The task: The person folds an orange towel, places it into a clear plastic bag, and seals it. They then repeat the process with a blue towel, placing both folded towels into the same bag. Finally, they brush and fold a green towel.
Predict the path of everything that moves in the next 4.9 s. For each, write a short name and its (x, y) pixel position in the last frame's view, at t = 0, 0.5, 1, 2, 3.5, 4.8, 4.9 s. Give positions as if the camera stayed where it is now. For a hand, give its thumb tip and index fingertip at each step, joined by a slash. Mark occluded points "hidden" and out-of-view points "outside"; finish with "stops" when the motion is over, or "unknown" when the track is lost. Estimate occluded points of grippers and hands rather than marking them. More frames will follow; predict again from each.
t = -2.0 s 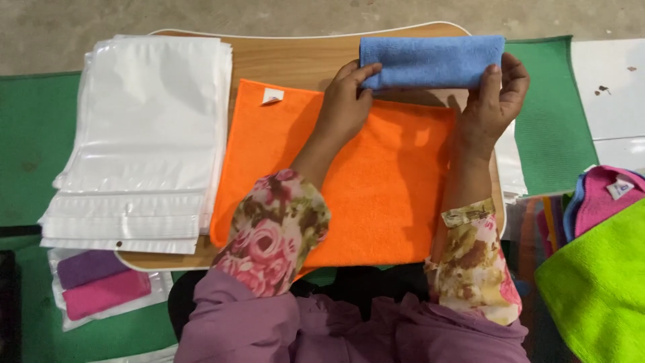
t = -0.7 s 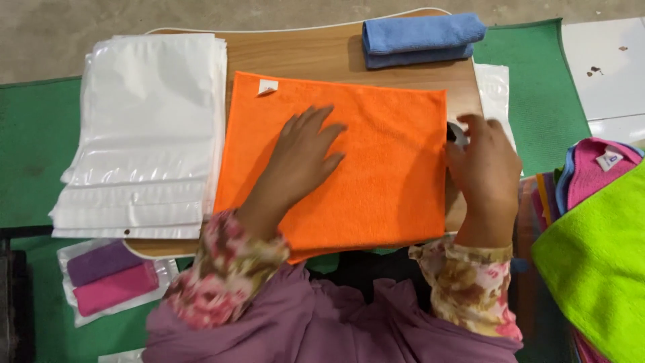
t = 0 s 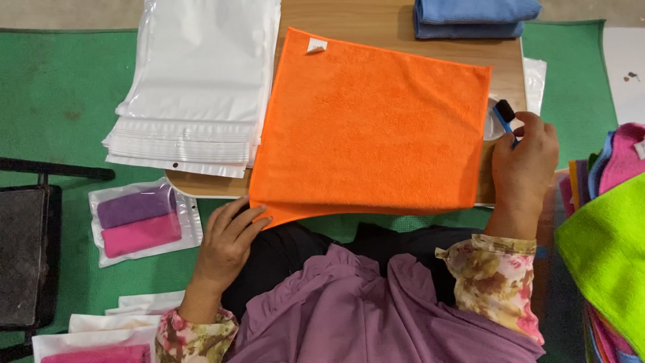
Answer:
orange towel: (371, 131) (371, 131) (372, 133) (380, 106) (407, 98) (401, 120) (383, 131)
left hand: (248, 227)/(267, 218) (268, 215)/(270, 211) (258, 153)/(263, 148) (292, 45)/(300, 45) (256, 82)/(245, 65) (278, 171)/(288, 142) (271, 170)/(282, 159)
right hand: (515, 138)/(516, 116) (417, 177)/(438, 152) (412, 229)/(408, 215) (482, 79)/(474, 73) (619, 48)/(627, 35) (511, 2)/outside (470, 21)/outside

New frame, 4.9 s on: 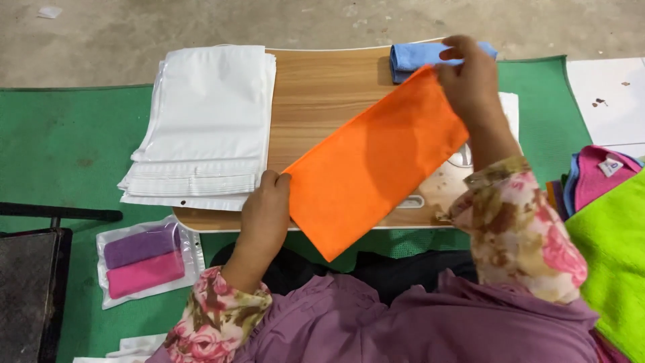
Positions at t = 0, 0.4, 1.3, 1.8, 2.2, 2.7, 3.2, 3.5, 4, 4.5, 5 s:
orange towel: (375, 161) (371, 155) (378, 159) (394, 165) (403, 156) (357, 152) (360, 150) (361, 150) (358, 148) stops
left hand: (274, 201)/(284, 191) (354, 199)/(348, 174) (349, 196)/(354, 176) (334, 146)/(351, 165) (348, 167)/(358, 148) (318, 181)/(314, 155) (324, 170)/(319, 145) (327, 169)/(321, 145) (368, 178)/(364, 148) (369, 185)/(362, 153) (367, 185)/(362, 153)
right hand: (440, 67)/(443, 44) (356, 181)/(359, 147) (339, 235)/(321, 219) (417, 196)/(397, 186) (429, 190)/(446, 157) (390, 160)/(392, 135) (402, 152)/(401, 147) (404, 152)/(401, 146) (401, 152)/(400, 145) (361, 163)/(366, 143) (367, 163)/(370, 144)

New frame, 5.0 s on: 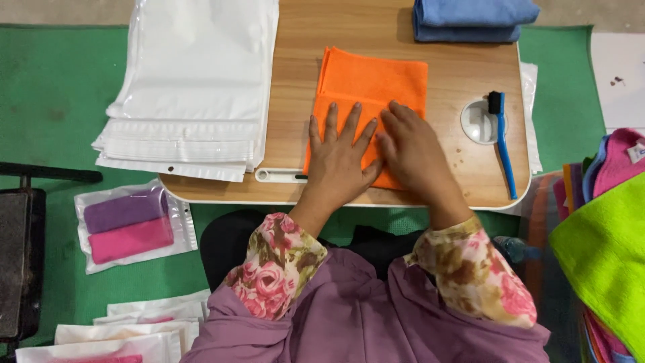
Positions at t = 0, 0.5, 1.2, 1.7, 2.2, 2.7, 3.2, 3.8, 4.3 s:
orange towel: (369, 115) (370, 119) (368, 138) (369, 141) (373, 140) (373, 142) (384, 129) (375, 136) (374, 136)
left hand: (377, 161)/(374, 123) (382, 160)/(372, 121) (332, 130)/(323, 122) (325, 119)/(321, 110) (342, 128)/(351, 120) (319, 111)/(331, 106) (327, 119)/(341, 107) (340, 144)/(335, 138) (337, 145)/(326, 114)
right hand: (379, 136)/(382, 114) (407, 88)/(435, 49) (422, 130)/(405, 125) (422, 135)/(406, 138) (417, 132)/(402, 137) (412, 138)/(415, 104) (434, 127)/(427, 111) (424, 159)/(415, 147) (410, 152)/(425, 132)

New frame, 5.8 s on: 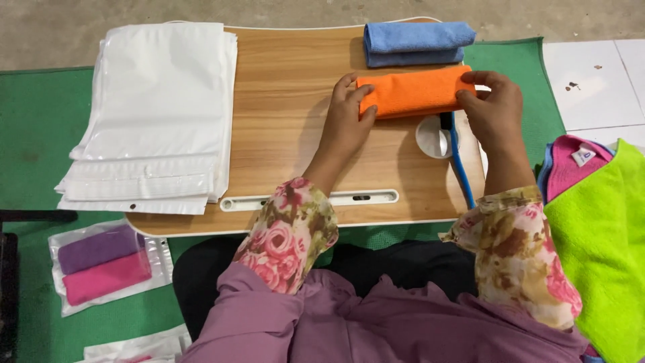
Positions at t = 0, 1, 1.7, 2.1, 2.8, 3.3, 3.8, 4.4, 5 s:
clear plastic bag with white back: (156, 101) (156, 101) (156, 101) (155, 100) (155, 94) (248, 71) (269, 70) (272, 75) (281, 70)
left hand: (372, 107)/(372, 88) (348, 151)/(351, 129) (155, 183)/(154, 169) (158, 175)/(156, 164) (142, 154)/(145, 138) (292, 108)/(288, 94) (309, 123)/(304, 116) (301, 137)/(303, 131) (297, 127)/(304, 122)
right hand: (464, 97)/(465, 79) (404, 102)/(406, 83) (288, 138)/(286, 119) (295, 133)/(296, 117) (295, 129)/(297, 116) (337, 103)/(335, 88) (326, 107)/(346, 78) (332, 109)/(354, 82) (321, 122)/(315, 116)

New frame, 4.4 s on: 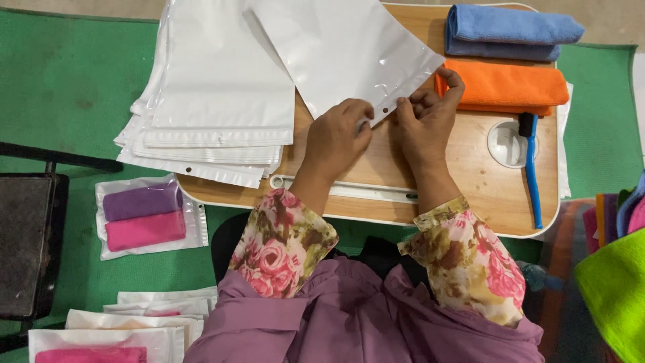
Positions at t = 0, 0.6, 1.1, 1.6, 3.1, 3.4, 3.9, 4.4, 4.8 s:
clear plastic bag with white back: (343, 52) (355, 47) (357, 53) (356, 54) (352, 52) (348, 50) (348, 49) (339, 53) (350, 61)
left hand: (365, 125)/(369, 118) (363, 113)/(371, 108) (358, 107)/(357, 102) (356, 111)/(357, 107) (360, 95)/(364, 91) (358, 98)/(370, 85) (356, 102)/(373, 75) (368, 117)/(373, 116) (383, 143)/(380, 131)
right hand: (404, 98)/(437, 71) (388, 111)/(385, 104) (378, 113)/(376, 120) (374, 111)/(375, 120) (377, 113)/(374, 99) (379, 117)/(388, 95) (388, 120)/(386, 99) (438, 89)/(443, 77) (465, 99)/(459, 73)

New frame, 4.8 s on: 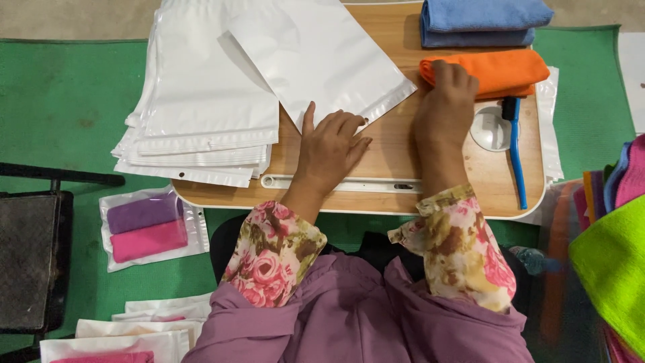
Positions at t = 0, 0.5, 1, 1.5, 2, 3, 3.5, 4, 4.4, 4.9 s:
orange towel: (485, 75) (387, 117) (359, 147) (381, 172) (371, 170) (445, 164) (404, 202) (383, 199) (385, 202) (391, 208)
clear plastic bag with white back: (317, 58) (313, 72) (313, 72) (313, 72) (313, 72) (335, 64) (347, 70) (344, 75) (363, 82) (373, 87)
left hand: (366, 137)/(361, 126) (329, 107)/(360, 99) (366, 146)/(358, 120) (388, 178)/(364, 126) (361, 132)/(352, 118) (336, 126)/(338, 120) (340, 145)/(339, 136) (342, 143)/(341, 137) (342, 149)/(342, 136) (339, 134)/(339, 126)
right hand: (442, 90)/(434, 66) (396, 173)/(374, 171) (412, 192)/(409, 163) (411, 142)/(408, 126) (384, 162)/(384, 150) (466, 140)/(458, 135) (397, 187)/(387, 174) (367, 181)/(373, 170) (368, 183)/(370, 175) (371, 183)/(377, 178)

